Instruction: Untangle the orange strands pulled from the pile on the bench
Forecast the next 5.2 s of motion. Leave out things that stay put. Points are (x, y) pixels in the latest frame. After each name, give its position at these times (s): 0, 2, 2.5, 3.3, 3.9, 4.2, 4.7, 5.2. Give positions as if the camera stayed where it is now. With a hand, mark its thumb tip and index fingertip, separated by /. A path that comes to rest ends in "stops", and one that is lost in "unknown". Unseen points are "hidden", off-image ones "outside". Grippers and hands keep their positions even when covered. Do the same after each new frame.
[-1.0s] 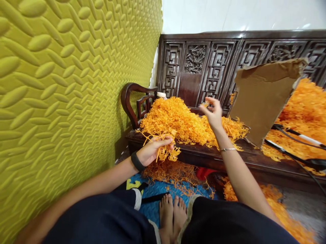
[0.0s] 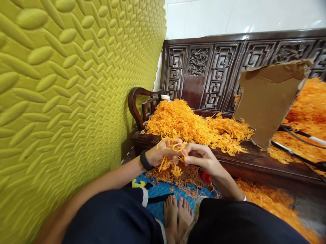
tangled bunch of orange strands: (172, 155) (167, 156) (169, 150) (172, 144) (179, 167) (168, 150) (168, 142) (166, 137)
left hand: (187, 152)/(180, 153) (179, 152)/(178, 152) (170, 131)/(179, 137) (185, 135)/(187, 130) (192, 171)/(179, 173) (176, 136)/(180, 146) (165, 128)/(176, 129) (161, 122)/(174, 123)

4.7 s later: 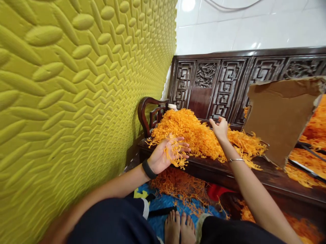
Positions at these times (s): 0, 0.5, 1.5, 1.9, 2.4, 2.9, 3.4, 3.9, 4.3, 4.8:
tangled bunch of orange strands: (176, 152) (174, 147) (172, 155) (177, 169) (170, 162) (168, 157) (171, 158) (172, 164) (178, 165) (171, 155)
left hand: (173, 137)/(184, 139) (170, 131)/(182, 133) (175, 134)/(178, 152) (186, 143)/(175, 163) (173, 136)/(167, 154) (169, 134)/(169, 151) (172, 134)/(171, 152) (179, 142)/(169, 161) (188, 145)/(175, 162) (173, 134)/(165, 151)
right hand: (210, 118)/(216, 116) (185, 167)/(195, 158) (187, 169)/(190, 172) (196, 183)/(194, 186) (288, 174)/(289, 176) (205, 120)/(212, 119) (185, 169)/(181, 160) (191, 169)/(191, 174) (207, 173)/(209, 180) (244, 131)/(251, 128)

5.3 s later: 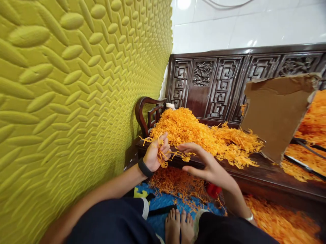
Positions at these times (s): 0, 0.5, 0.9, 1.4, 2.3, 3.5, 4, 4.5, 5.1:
tangled bunch of orange strands: (164, 152) (167, 159) (183, 164) (175, 156) (163, 147) (154, 140) (164, 150) (170, 150) (175, 152)
left hand: (165, 133)/(160, 150) (176, 140)/(166, 157) (197, 148)/(183, 167) (179, 135)/(174, 152) (162, 129)/(161, 143) (161, 128)/(157, 147) (173, 141)/(180, 150) (175, 141)/(187, 137) (178, 145)/(188, 136)
right hand: (185, 165)/(181, 147) (198, 165)/(200, 169) (221, 163)/(223, 166) (286, 143)/(306, 147) (182, 166)/(182, 163) (192, 192)/(194, 200) (234, 124)/(242, 115) (186, 157)/(187, 147) (190, 159)/(186, 161)

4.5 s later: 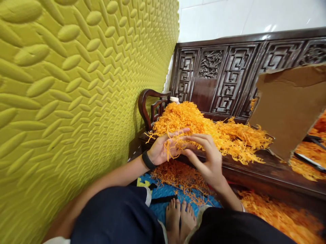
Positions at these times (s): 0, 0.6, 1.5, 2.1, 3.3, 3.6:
tangled bunch of orange strands: (172, 142) (176, 144) (172, 156) (174, 156) (173, 150) (165, 145)
left hand: (177, 134)/(190, 131) (180, 137)/(191, 129) (175, 129)/(164, 153) (188, 139)/(171, 159) (189, 143)/(187, 148) (170, 130)/(182, 134)
right hand: (188, 150)/(189, 140) (192, 152)/(188, 154) (185, 165)/(185, 169) (203, 172)/(197, 178) (325, 128)/outside (224, 119)/(226, 112)

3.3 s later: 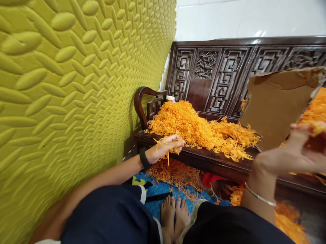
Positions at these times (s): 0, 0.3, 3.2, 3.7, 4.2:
tangled bunch of orange strands: (169, 147) (161, 143) hidden hidden hidden
left hand: (185, 140)/(183, 145) (167, 128)/(178, 132) unknown
right hand: (305, 127)/(306, 115) (217, 118)/(219, 111) unknown

